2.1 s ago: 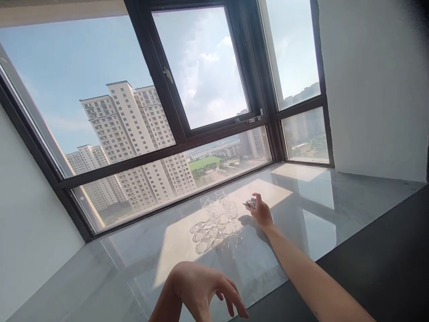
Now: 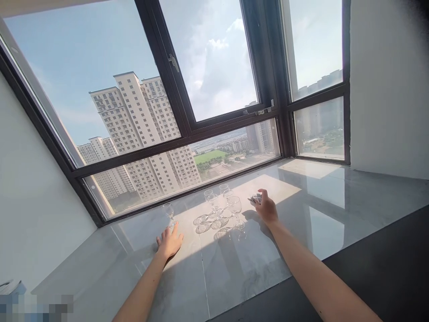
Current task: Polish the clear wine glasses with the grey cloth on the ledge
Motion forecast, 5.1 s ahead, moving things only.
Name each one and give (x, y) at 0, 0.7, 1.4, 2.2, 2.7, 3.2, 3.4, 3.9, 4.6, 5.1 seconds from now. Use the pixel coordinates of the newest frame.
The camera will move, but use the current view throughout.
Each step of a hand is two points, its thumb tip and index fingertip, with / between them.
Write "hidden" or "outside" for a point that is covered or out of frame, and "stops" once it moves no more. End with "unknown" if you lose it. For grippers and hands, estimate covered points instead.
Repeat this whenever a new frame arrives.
clear wine glass: (169, 215) (162, 221) stops
clear wine glass: (235, 208) (233, 209) (169, 217) stops
clear wine glass: (219, 206) (219, 206) (219, 206) (218, 206) (171, 231) (156, 234) (157, 231) stops
clear wine glass: (230, 200) (230, 200) (230, 200) (230, 200) (230, 200) (230, 200) (230, 200) (230, 201) (182, 224) (181, 211)
left hand: (180, 234)/(177, 225) (246, 244)/(245, 228) (173, 245)/(175, 235) (225, 228)/(223, 217) (185, 264)/(187, 248) (169, 257)/(173, 246) (169, 258)/(169, 244) (246, 230)/(240, 215) (196, 247)/(194, 236) (193, 226)/(190, 221)

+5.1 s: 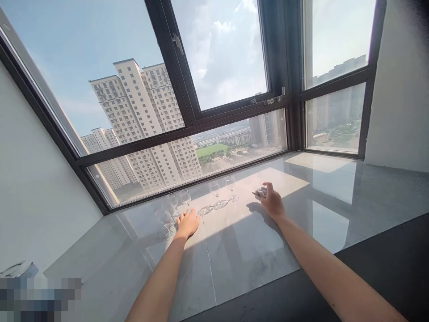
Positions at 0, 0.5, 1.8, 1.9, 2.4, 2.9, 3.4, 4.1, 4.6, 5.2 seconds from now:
grey cloth: (261, 192) (260, 192) (260, 193) (260, 192) (259, 192) (259, 193) (260, 194) (261, 193) (262, 194) (214, 213)
clear wine glass: (214, 189) (215, 190) (180, 209) stops
clear wine glass: (230, 185) (230, 185) (230, 185) (230, 185) (230, 184) (215, 209) (179, 217) (177, 219) stops
left hand: (197, 216)/(194, 210) (225, 218)/(222, 207) (194, 229)/(190, 221) (193, 226)/(193, 224) (240, 203)/(235, 195) (231, 238)/(226, 223) (197, 238)/(192, 229) (208, 259)/(200, 272) (183, 238)/(182, 241) (182, 238)/(180, 236)
right hand: (262, 193)/(262, 185) (262, 193)/(261, 185) (262, 192)/(261, 185) (262, 192)/(261, 185) (262, 193)/(260, 185) (261, 193)/(260, 186) (261, 193)/(261, 186) (260, 192)/(261, 185) (259, 192)/(265, 187) (216, 211)/(216, 201)

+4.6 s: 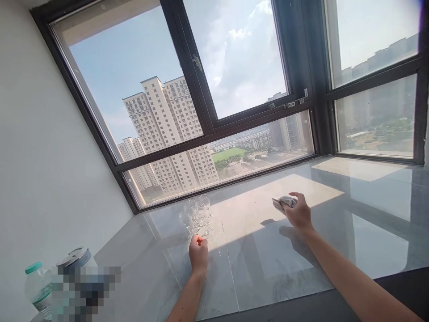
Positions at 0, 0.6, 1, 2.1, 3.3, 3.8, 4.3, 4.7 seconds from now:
grey cloth: (286, 202) (233, 218) (236, 217) (247, 206) (247, 207) (234, 225) stops
clear wine glass: (197, 223) (197, 223) (201, 215) (229, 213) (229, 224) (215, 207) (208, 206) (207, 206)
left hand: (204, 240)/(203, 242) (203, 240)/(201, 238) (207, 229)/(203, 225) (225, 221)/(227, 226) (234, 219)/(237, 225) (223, 214)/(227, 218) (219, 210)/(224, 215) (223, 211)/(223, 215)
right hand: (281, 199)/(289, 194) (236, 217)/(235, 207) (239, 216)/(237, 206) (249, 207)/(248, 197) (245, 207)/(250, 199) (234, 224)/(234, 214) (236, 227)/(235, 216) (235, 225)/(234, 219)

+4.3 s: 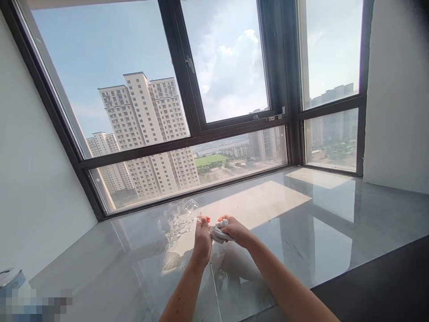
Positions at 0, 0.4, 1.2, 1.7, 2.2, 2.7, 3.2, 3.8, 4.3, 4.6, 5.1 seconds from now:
grey cloth: (221, 233) (221, 232) (250, 205) (242, 207) (238, 210) (235, 213) (236, 213) (234, 214) (234, 214) (233, 215) (226, 216)
clear wine glass: (164, 227) (164, 227) (164, 227) (164, 227) (164, 227) (164, 227) (164, 227) (165, 226) (166, 226) (189, 221) (201, 231)
clear wine glass: (193, 210) (191, 210) (226, 198) stops
left hand: (204, 216)/(208, 220) (208, 217)/(207, 221) (230, 210)/(231, 208) (222, 216)/(224, 206) (205, 231)/(199, 237) (193, 261)/(227, 250) (212, 231)/(215, 225) (198, 222)/(172, 216) (174, 229)/(163, 231) (192, 225)/(188, 217) (199, 234)/(202, 223)
right hand: (220, 233)/(219, 222) (219, 231)/(219, 224) (248, 202)/(257, 201) (242, 204)/(249, 200) (237, 209)/(243, 202) (236, 211)/(241, 203) (234, 212)/(240, 203) (235, 212)/(240, 203) (234, 212)/(239, 204) (232, 213)/(237, 204) (227, 218)/(230, 203)

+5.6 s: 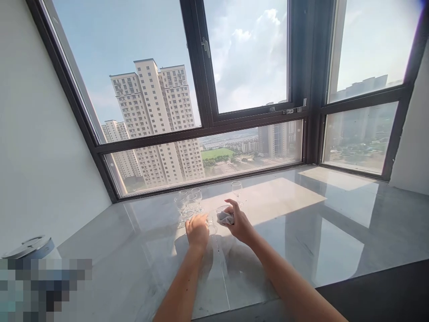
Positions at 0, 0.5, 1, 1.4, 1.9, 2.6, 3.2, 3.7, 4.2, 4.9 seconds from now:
grey cloth: (225, 217) (224, 216) (242, 204) (235, 212) (240, 206) (224, 217) (260, 198) (263, 199) (261, 199) (254, 201)
clear wine glass: (212, 223) (219, 219) (225, 215) (223, 216) (224, 215) (200, 208) (219, 208) (235, 191) (237, 191) (239, 193)
left hand: (203, 224)/(208, 222) (212, 223)/(215, 226) (221, 222)/(220, 228) (215, 224)/(215, 231) (223, 222)/(218, 231) (210, 206)/(215, 210) (231, 222)/(222, 234) (244, 211)/(241, 205) (244, 207)/(242, 205) (189, 209)/(186, 207)
right hand: (225, 222)/(224, 203) (231, 221)/(224, 206) (240, 202)/(246, 196) (234, 212)/(236, 202) (237, 205)/(240, 198) (221, 221)/(225, 210) (257, 195)/(267, 195) (262, 196)/(270, 196) (260, 196)/(267, 196) (252, 199)/(260, 196)

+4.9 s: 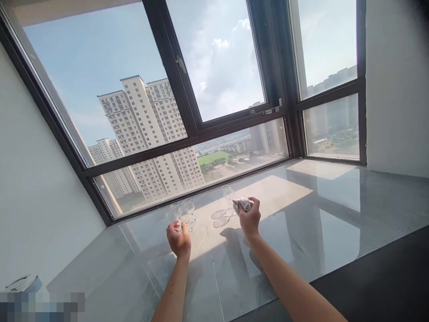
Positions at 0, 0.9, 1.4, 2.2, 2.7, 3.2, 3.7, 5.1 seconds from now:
grey cloth: (242, 205) (224, 219) (222, 219) (226, 218) (235, 207) (222, 222) (256, 195) (258, 198)
clear wine glass: (180, 217) (200, 214) (215, 223) (217, 223) (218, 219) (195, 215) (203, 215) (235, 209)
left hand: (181, 223)/(178, 221) (202, 223)/(202, 225) (216, 235)/(215, 240) (211, 232)/(210, 238) (219, 227)/(217, 237) (209, 217)/(210, 219) (218, 221)/(217, 224) (189, 223)/(189, 220)
right hand: (240, 203)/(247, 199) (222, 220)/(224, 210) (222, 220)/(221, 212) (226, 220)/(226, 209) (232, 204)/(238, 200) (218, 225)/(222, 214) (253, 194)/(261, 189) (258, 200)/(260, 192)

